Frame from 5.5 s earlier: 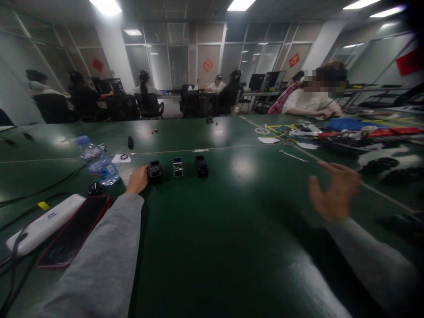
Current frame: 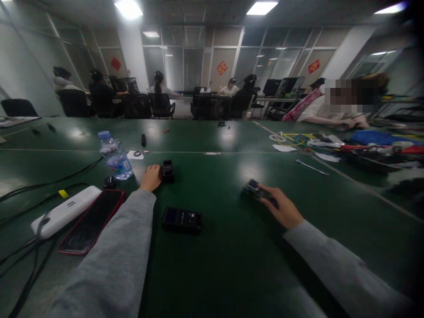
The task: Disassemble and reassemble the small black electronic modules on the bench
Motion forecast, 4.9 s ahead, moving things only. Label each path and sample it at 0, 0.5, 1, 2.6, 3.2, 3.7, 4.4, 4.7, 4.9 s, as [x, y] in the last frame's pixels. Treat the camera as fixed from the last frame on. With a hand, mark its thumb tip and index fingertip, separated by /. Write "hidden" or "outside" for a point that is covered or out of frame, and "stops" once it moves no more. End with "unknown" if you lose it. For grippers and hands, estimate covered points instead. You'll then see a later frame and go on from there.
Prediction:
black module casing: [168, 171] [167, 172] [200, 172] hidden [199, 174] [200, 173] [195, 174] [198, 171] [198, 171]
black module casing: [182, 220] [182, 220] [182, 220] [182, 220] [182, 220] [181, 219] [240, 175] [240, 170] [238, 169]
left hand: [159, 174]/[162, 169] [160, 174]/[163, 166] [188, 181]/[190, 170] [193, 180]/[195, 176] [189, 179]/[191, 168] [188, 179]/[199, 169] [187, 176]/[195, 169] [206, 180]/[197, 161] [208, 182]/[203, 165]

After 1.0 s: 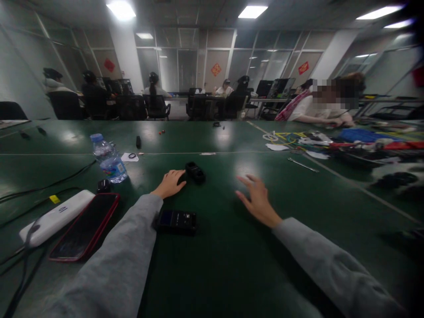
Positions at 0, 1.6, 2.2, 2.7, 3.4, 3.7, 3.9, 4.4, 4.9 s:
black module casing: [195, 172] hidden [194, 174] [195, 174] [190, 174] [192, 172] [193, 171] [169, 161] [174, 169]
black module casing: [176, 222] [176, 222] [176, 222] [177, 220] [234, 174] [234, 169] [233, 168] [218, 162] [214, 170]
left hand: [183, 182]/[185, 171] [188, 181]/[190, 177] [184, 180]/[186, 168] [183, 180]/[194, 170] [182, 177]/[190, 170] [201, 180]/[191, 162] [203, 182]/[198, 165] [177, 168]/[175, 154] [193, 180]/[195, 169]

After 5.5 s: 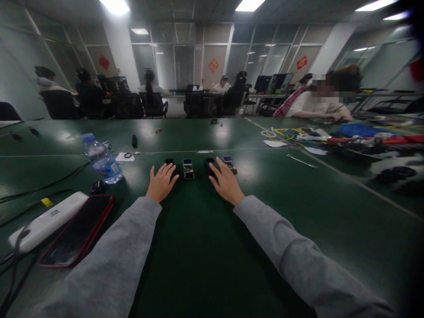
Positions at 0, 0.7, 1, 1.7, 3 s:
left hand: [178, 175]/[179, 164] [176, 181]/[175, 168] [192, 183]/[195, 170] [163, 170]/[161, 159] [161, 176]/[162, 170]
right hand: [213, 176]/[212, 162] [226, 175]/[230, 162] [208, 183]/[206, 168] [231, 170]/[236, 157] [223, 176]/[226, 161]

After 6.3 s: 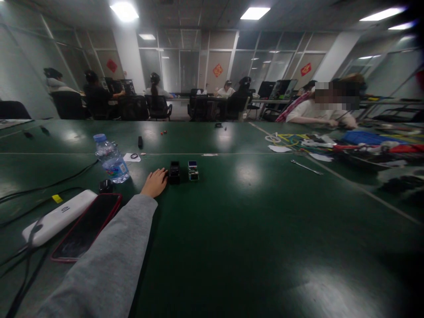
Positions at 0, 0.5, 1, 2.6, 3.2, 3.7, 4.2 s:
black module casing: [174, 172] [174, 172] [174, 172] [174, 172] [174, 172] [174, 172] [184, 175]
black module casing: hidden hidden [308, 215] [177, 213] stops
circuit board with small screen: [193, 170] [193, 170] [193, 170] [197, 171] [225, 187] outside hidden
left hand: [167, 178]/[168, 172] [166, 178]/[168, 172] [166, 178]/[168, 172] [167, 178]/[169, 172] [167, 178]/[168, 172] [166, 178]/[169, 173] [175, 180]/[180, 172]

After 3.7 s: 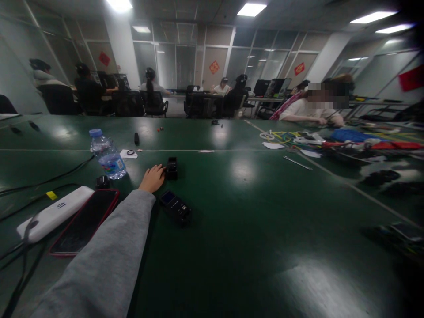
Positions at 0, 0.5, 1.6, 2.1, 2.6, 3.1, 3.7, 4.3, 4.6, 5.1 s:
black module casing: [172, 168] [182, 171] hidden hidden hidden [314, 205] [194, 188] stops
left hand: [164, 174]/[167, 169] [173, 176]/[178, 167] [180, 179]/[182, 174] stops

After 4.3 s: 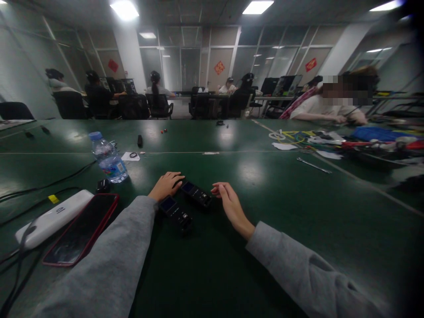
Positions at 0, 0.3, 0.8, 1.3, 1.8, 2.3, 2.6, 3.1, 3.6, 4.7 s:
black module casing: [196, 195] [196, 195] [196, 195] [196, 195] [196, 195] [196, 195] [196, 196] [196, 191] [209, 186] [206, 187]
black module casing: [176, 215] [176, 215] [176, 215] [176, 215] [176, 215] [176, 215] [176, 215] [177, 209] [192, 194] [193, 190]
right hand: [221, 184]/[214, 186] [219, 185]/[212, 188] [219, 186]/[211, 191] [218, 185]/[210, 191] [217, 186]/[210, 189] [199, 207]/[199, 186] [200, 209]/[196, 188] [178, 238]/[172, 208] [192, 209]/[189, 191] [213, 190]/[206, 181]

